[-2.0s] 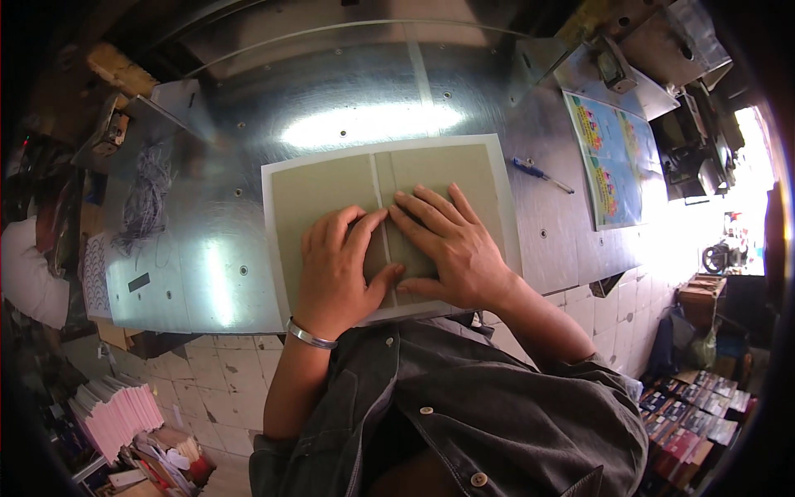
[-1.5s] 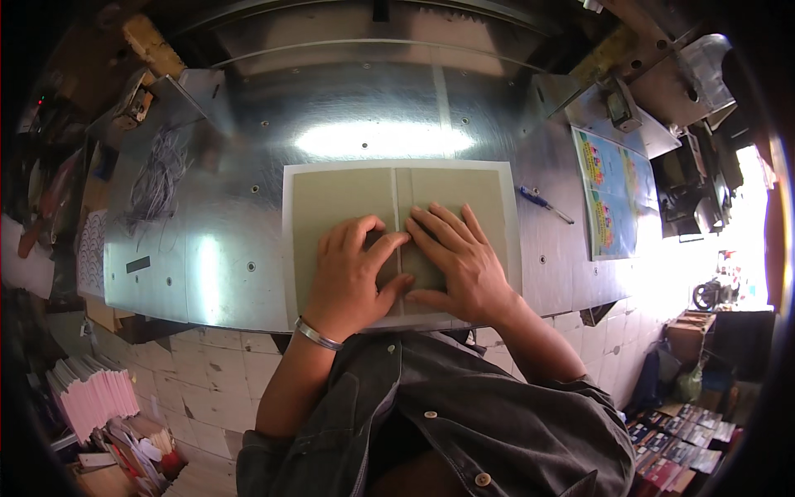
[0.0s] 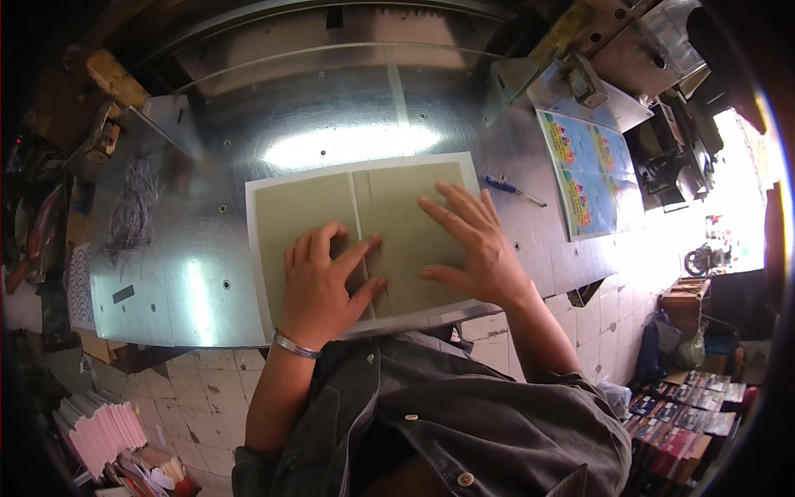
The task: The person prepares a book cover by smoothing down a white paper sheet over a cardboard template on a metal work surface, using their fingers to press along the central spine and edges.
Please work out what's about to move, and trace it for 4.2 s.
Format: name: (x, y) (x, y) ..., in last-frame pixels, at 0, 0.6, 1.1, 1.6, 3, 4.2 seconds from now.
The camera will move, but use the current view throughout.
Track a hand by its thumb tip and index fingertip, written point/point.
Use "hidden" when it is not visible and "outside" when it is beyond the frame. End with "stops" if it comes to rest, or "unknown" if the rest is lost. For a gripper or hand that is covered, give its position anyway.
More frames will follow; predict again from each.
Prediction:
right hand: (425, 275)/(423, 197) (455, 261)/(479, 214) (468, 249)/(477, 214) stops

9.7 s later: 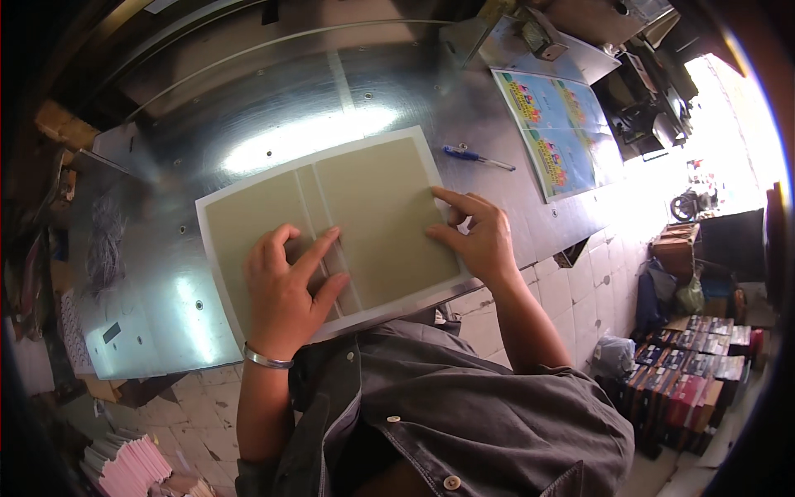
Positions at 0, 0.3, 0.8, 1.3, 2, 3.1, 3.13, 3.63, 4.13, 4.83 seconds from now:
left hand: (341, 275)/(332, 232) (333, 275)/(327, 232) (329, 283)/(321, 238) (330, 292)/(317, 248) (334, 300)/(319, 256) (336, 273)/(326, 229) (337, 274)/(328, 230) (346, 275)/(335, 231) unknown
right hand: (432, 231)/(434, 186) (433, 229)/(432, 188) (432, 236)/(429, 191) (434, 246)/(430, 201) (438, 251)/(433, 204) (435, 226)/(434, 185) (435, 227)/(434, 186) (440, 228)/(438, 188) (440, 233)/(429, 171) (425, 215)/(386, 183)

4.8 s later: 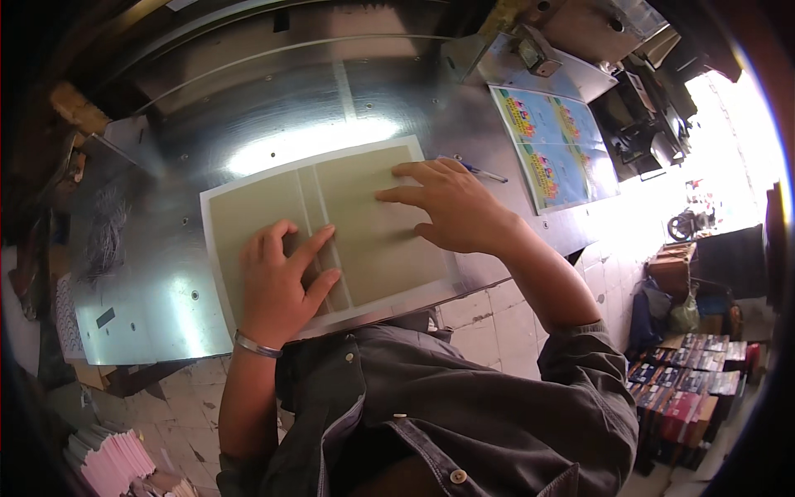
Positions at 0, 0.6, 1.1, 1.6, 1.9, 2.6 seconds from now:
right hand: (417, 223)/(381, 190) (363, 214)/(345, 188) (351, 223)/(324, 178) (351, 226)/(318, 193) stops

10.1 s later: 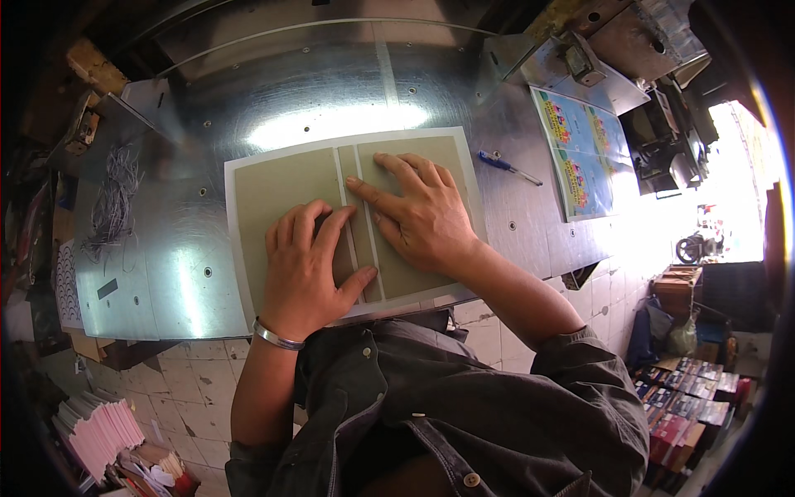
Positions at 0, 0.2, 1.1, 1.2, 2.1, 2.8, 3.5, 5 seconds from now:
right hand: (380, 212)/(352, 177) (382, 213)/(351, 176) (379, 209)/(355, 174) (379, 209)/(355, 173) (380, 205)/(353, 168) (381, 201)/(355, 161) (381, 204)/(359, 178) (363, 232)/(348, 204)

